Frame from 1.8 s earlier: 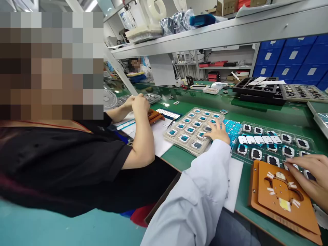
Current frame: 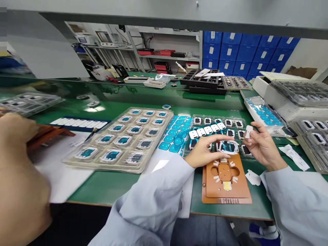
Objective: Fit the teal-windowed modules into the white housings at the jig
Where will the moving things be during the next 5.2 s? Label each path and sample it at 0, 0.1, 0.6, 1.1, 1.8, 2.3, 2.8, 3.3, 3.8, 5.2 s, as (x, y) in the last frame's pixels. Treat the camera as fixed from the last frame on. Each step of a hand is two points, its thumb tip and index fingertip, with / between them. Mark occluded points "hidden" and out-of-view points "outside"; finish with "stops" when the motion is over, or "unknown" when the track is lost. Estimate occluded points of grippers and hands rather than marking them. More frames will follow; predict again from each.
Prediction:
white plastic cover with slot: (249, 132) (247, 131) (239, 141) (240, 136) (232, 137) (224, 146) (224, 147) (223, 148) hidden hidden
white-framed teal-windowed module: (227, 147) (227, 148) (228, 146) (229, 150) (229, 149) (229, 146) (229, 147) (227, 148) hidden (209, 127)
left hand: (230, 158)/(233, 140) (230, 158)/(234, 141) (230, 157)/(232, 138) (232, 162)/(229, 146) (232, 159)/(233, 142) (226, 150)/(233, 140) (225, 152)/(234, 142) (230, 156)/(233, 143) (213, 128)/(203, 130) (211, 132)/(207, 123)
right hand: (250, 132)/(251, 125) (248, 133)/(249, 126) (242, 145)/(242, 140) (246, 141)/(240, 142) (238, 145)/(234, 146) (228, 149)/(226, 151) (228, 149)/(230, 153) (230, 151)/(229, 152) (229, 140)/(227, 140) (222, 139)/(226, 139)

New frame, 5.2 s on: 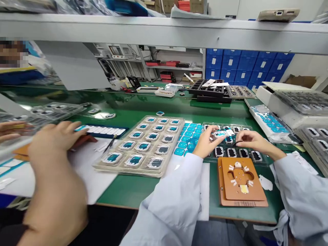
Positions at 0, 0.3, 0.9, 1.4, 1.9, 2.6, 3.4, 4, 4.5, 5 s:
white plastic cover with slot: hidden (245, 141) (239, 144) (239, 145) (244, 147) (239, 150) stops
white-framed teal-windowed module: (221, 133) (232, 149) (238, 154) (238, 157) (235, 150) stops
left hand: (224, 137)/(219, 130) (235, 156)/(233, 145) (241, 162)/(241, 152) (240, 166)/(242, 153) (239, 160)/(238, 144) (241, 160)/(239, 142) stops
right hand: (235, 145)/(237, 144) (250, 142)/(250, 145) (247, 150)/(243, 150) (243, 150)/(241, 150) (245, 151)/(246, 150) (243, 155)/(240, 153) stops

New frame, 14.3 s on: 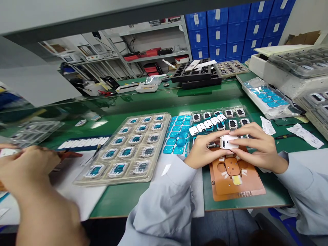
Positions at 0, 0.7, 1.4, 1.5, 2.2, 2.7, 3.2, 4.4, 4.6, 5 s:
white-framed teal-windowed module: (225, 143) (225, 143) (226, 142) (226, 143) (225, 142) (226, 143) (228, 144) (227, 137) stops
left hand: (232, 153)/(232, 132) (227, 148)/(234, 130) (227, 148)/(233, 130) (227, 149)/(233, 130) (228, 150)/(232, 130) (229, 151)/(233, 132) (229, 150)/(236, 134) (229, 146)/(227, 126) (230, 146)/(227, 127) (230, 145)/(229, 126)
right hand: (233, 146)/(229, 144) (235, 145)/(231, 145) (234, 145)/(231, 145) (233, 145)/(230, 145) (234, 146)/(231, 145) (237, 145)/(233, 145) (240, 138)/(238, 138) (236, 144)/(232, 129) (235, 146)/(233, 129) (236, 144)/(234, 131)

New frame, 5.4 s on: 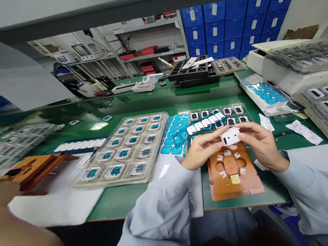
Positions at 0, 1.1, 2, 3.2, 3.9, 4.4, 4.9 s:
white plastic cover with slot: (231, 137) (230, 138) (225, 141) (231, 149) (229, 155) stops
white-framed teal-windowed module: (231, 138) (230, 139) (225, 142) (230, 151) (231, 156) stops
left hand: (226, 145)/(230, 126) (229, 148)/(231, 130) (229, 148)/(232, 136) (240, 161)/(234, 144) (240, 168)/(234, 153) stops
right hand: (238, 134)/(235, 127) (237, 136)/(235, 129) (235, 140)/(234, 139) (241, 147)/(234, 150) (237, 155)/(232, 156) (235, 157)/(233, 158) (234, 158)/(235, 158)

